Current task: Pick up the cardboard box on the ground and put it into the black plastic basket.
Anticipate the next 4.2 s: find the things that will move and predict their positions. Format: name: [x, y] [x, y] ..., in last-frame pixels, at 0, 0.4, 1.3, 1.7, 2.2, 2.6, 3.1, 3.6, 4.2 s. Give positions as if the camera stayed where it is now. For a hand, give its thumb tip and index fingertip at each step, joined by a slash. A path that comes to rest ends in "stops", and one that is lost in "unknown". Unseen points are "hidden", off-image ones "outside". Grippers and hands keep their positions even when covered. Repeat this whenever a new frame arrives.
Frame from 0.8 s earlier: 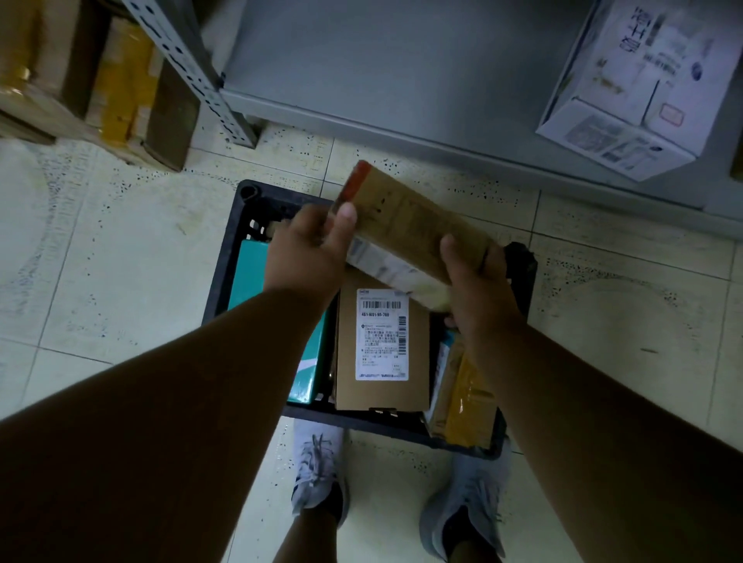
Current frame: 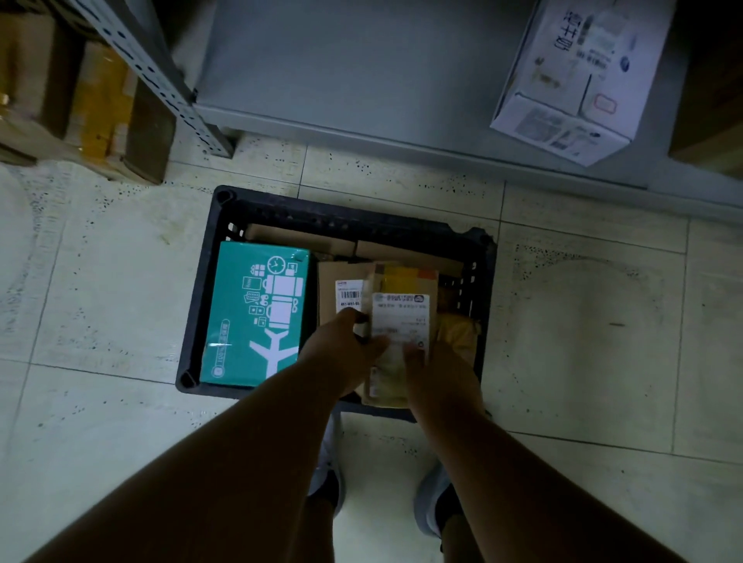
small cardboard box with yellow and red tape and a white label: [401, 333] [401, 333] [396, 342] [431, 332] [406, 344] [415, 337] [390, 344] [330, 336] [331, 339]
left hand: [385, 333]/[373, 317] [351, 397]/[363, 336] [321, 389]/[338, 342] [357, 360]/[379, 312] [349, 305]/[369, 258] [361, 348]/[382, 308] [349, 376]/[359, 366] [321, 351]/[307, 371] [301, 352]/[298, 356]
right hand: [410, 339]/[417, 341] [391, 352]/[431, 306] [343, 390]/[403, 330] [386, 373]/[450, 333] [358, 393]/[422, 347] [355, 398]/[429, 347] [381, 404]/[410, 345] [353, 387]/[352, 349] [336, 387]/[349, 362]

